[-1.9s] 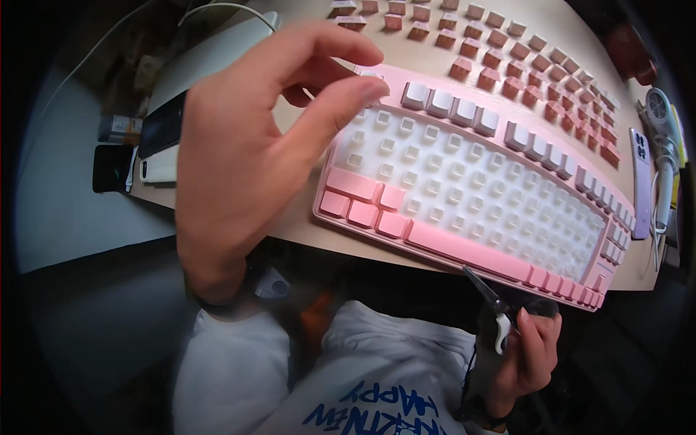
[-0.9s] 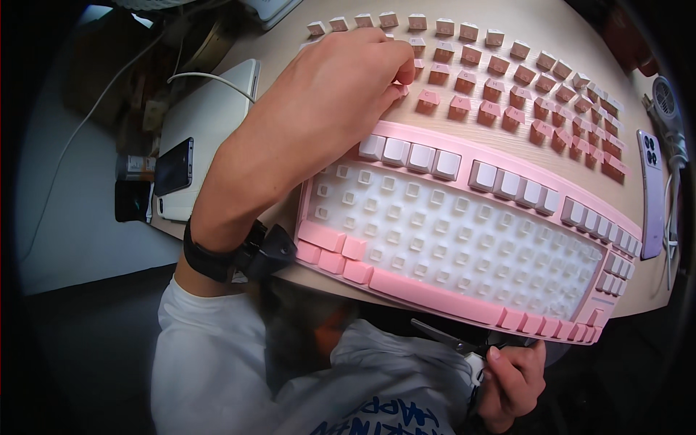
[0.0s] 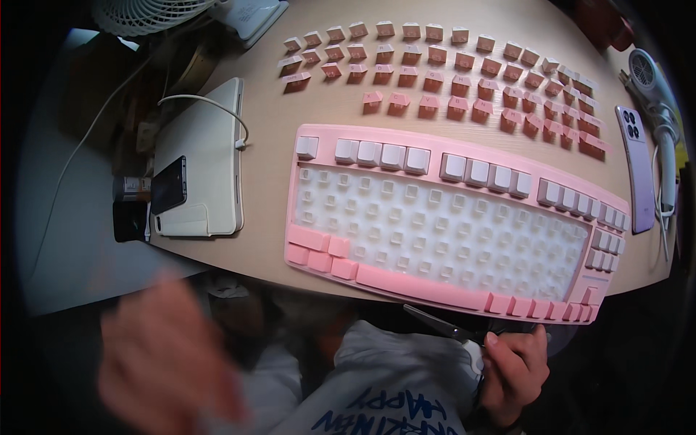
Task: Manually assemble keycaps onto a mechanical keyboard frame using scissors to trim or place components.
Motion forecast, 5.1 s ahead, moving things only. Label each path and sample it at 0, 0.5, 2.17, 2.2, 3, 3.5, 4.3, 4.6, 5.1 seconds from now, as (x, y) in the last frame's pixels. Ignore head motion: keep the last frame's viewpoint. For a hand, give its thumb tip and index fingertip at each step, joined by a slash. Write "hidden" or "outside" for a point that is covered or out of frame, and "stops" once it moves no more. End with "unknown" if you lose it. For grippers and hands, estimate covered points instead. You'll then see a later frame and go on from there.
scissors with black and white handles: (465, 337) (455, 297) (445, 287) (446, 286) (445, 285) (452, 267) (452, 280) (447, 282) (433, 291)
small pink keycap: (339, 247) (339, 247) (360, 237) (361, 237) (364, 235) (365, 234) (367, 233) (369, 231) (362, 234)
left hand: (197, 420)/(219, 416) outside (355, 255)/(358, 225) (355, 254)/(359, 225) unknown
right hand: (483, 358)/(491, 335) (478, 332)/(470, 307) (473, 327)/(459, 289) (473, 328)/(459, 290) (494, 327)/(462, 286) (501, 294)/(481, 261) (481, 316)/(465, 287) (470, 320)/(457, 291) (450, 323)/(446, 297)

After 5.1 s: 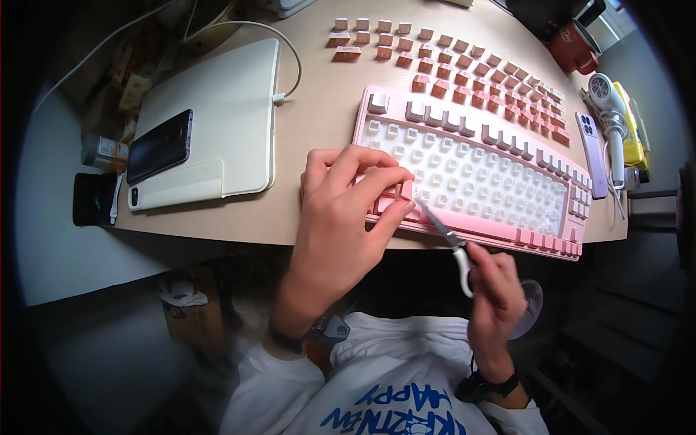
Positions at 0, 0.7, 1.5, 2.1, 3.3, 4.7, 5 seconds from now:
scissors with black and white handles: (457, 244) (468, 275) (473, 277) (479, 275) (464, 211) (459, 259) (455, 273)
small pink keycap: (405, 189) (384, 72) (399, 75) stops
wide pink Shift keycap: (368, 180) (368, 180) (368, 180) (368, 180) (381, 181) (355, 144) (344, 124)
left hand: (392, 202)/(403, 174) (370, 80)/(374, 63) (390, 76)/(388, 64) (370, 173)/(372, 119) (380, 217)/(376, 168) (350, 156)/(348, 131) (338, 133)/(333, 111)
right hand: (473, 272)/(472, 245) (483, 293)/(481, 270) (489, 291)/(487, 272) (494, 294)/(494, 267) (503, 239)/(478, 206) (475, 286)/(471, 255) (474, 293)/(469, 266)

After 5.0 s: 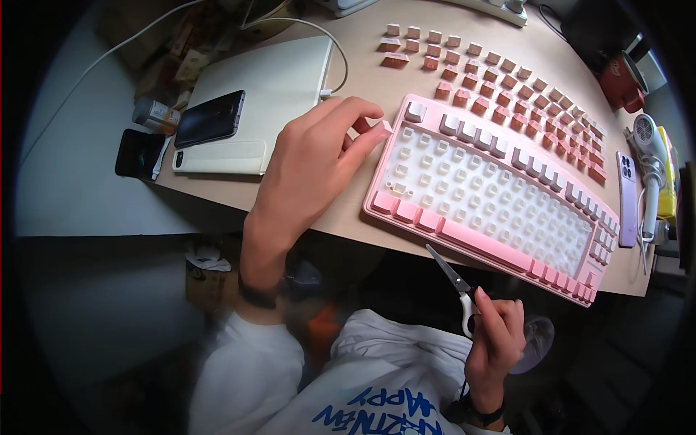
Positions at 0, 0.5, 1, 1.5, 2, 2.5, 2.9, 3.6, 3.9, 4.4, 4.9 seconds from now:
scissors with black and white handles: (464, 293) (461, 298) (464, 304) (467, 302) (470, 315) (553, 332) (575, 334) (582, 330) (588, 326) (594, 324) (597, 314)
wide pink Shift keycap: (383, 129) (381, 111) (410, 85) (410, 83) (416, 84) stops
left hand: (376, 136)/(374, 116) (368, 117)/(373, 100) (405, 84)/(403, 72) (397, 81)/(404, 67) (368, 110)/(379, 88) (498, 279)/(523, 260) (544, 287)/(566, 273) (547, 280)/(564, 273) (548, 279)/(564, 273) (546, 286)/(562, 274) (548, 286)/(564, 271)
right hand: (479, 317)/(477, 289) (473, 322)/(470, 296) (478, 323)/(477, 300) (480, 321)/(482, 300) (471, 332)/(484, 303) (547, 360)/(565, 330) (577, 365)/(591, 334) (586, 364)/(596, 329) (597, 363)/(605, 326) (603, 349)/(603, 331) (610, 346)/(609, 318)

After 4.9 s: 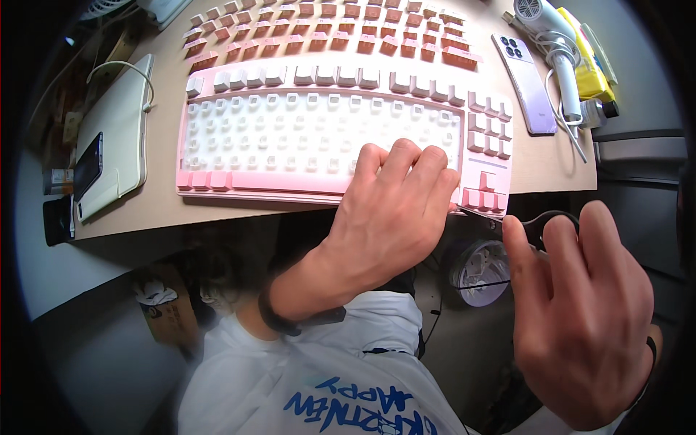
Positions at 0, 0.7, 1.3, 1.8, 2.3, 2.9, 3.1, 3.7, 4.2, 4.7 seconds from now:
scissors with black and white handles: (506, 223) (504, 248) (540, 204) (506, 156) (492, 158) (496, 163) (492, 166) (491, 163) (490, 170) (513, 175)
pink Ctrl keycap: (453, 197) (453, 197) (453, 197) (453, 197) (453, 197) (454, 196) (452, 198) (451, 197) (451, 191) (442, 183)
left hand: (436, 206)/(444, 181) (431, 198)/(440, 183) (431, 212)/(444, 188) (425, 215)/(438, 191) (423, 220)/(437, 196) (431, 221)/(438, 192) (431, 219)/(436, 193) (432, 215)/(435, 187) (431, 204)/(429, 186) (416, 193)/(416, 177)
right hand: (550, 263)/(529, 224) (540, 295)/(523, 249) (574, 237)/(561, 191) (543, 140)/(511, 114) (531, 139)/(508, 129) (523, 156)/(502, 144) (523, 156)/(502, 145) (522, 159)/(499, 145) (521, 163)/(499, 151) (533, 178)/(520, 153)

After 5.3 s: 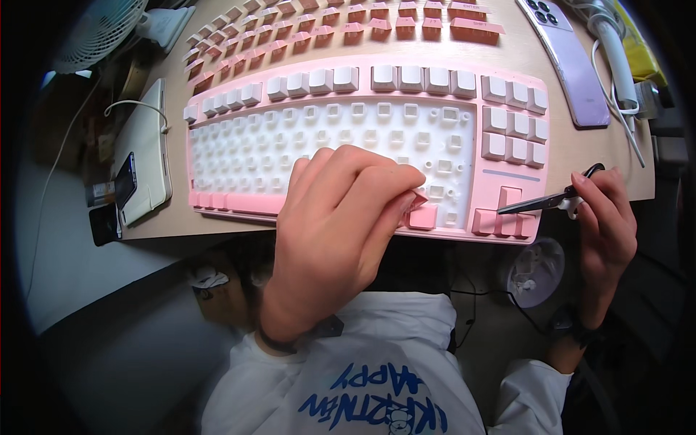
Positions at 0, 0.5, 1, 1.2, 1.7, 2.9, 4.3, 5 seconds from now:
scissors with black and white handles: (559, 200) (555, 208) (589, 259) (587, 258) (568, 246) (559, 238) (542, 235) (530, 252)
pink keyboard: (357, 150) (357, 150) (357, 150) (357, 150) (352, 149) (345, 154) (344, 170) (349, 179)
pink Ctrl keycap: (418, 199) (412, 200) (396, 216) (384, 219) (359, 209) (188, 169) (375, 67) (453, 66)
pink modifier keycap: (422, 217) (422, 217) (422, 217) (422, 217) (420, 216) (409, 221) (398, 234) (393, 236)
left hand: (400, 196)/(406, 176) (377, 214)/(412, 173) (369, 223)/(387, 190) (372, 229)/(379, 194) (348, 220)/(358, 176) (185, 180)/(178, 163) (353, 87)/(362, 57) (438, 64)/(444, 50)
right hand: (577, 207)/(571, 173) (572, 219)/(569, 185) (541, 245)/(584, 188) (534, 264)/(571, 201) (518, 255)/(547, 204) (514, 245)/(538, 198) (493, 245)/(519, 191) (473, 265)/(508, 206)

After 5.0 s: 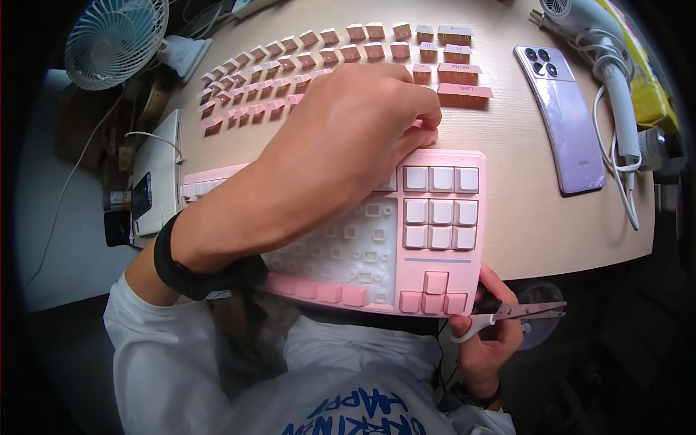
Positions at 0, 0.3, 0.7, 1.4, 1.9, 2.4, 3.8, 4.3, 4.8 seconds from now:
scissors with black and white handles: (496, 315) (497, 315) (497, 314) (548, 323) (479, 349) (460, 326) (490, 325) stops
pink modifier keycap: (355, 295) (355, 295) (355, 295) (355, 295) (355, 295) (355, 291) (304, 235) (386, 127) (393, 127)
left hand: (419, 131)/(426, 116) (416, 135)/(421, 123) (422, 129)/(428, 118) (281, 279)/(300, 255) (357, 294)/(360, 277) (356, 289)/(357, 277) (317, 228)/(304, 207) (386, 132)/(380, 117) (389, 127)/(385, 114)
right hand: (438, 321)/(480, 270) (446, 324)/(480, 266) (441, 319)/(482, 267) (485, 315)/(545, 284) (501, 370)/(502, 336) (497, 352)/(483, 317) (495, 338)/(498, 313) (493, 339)/(504, 312) (493, 337)/(504, 311)

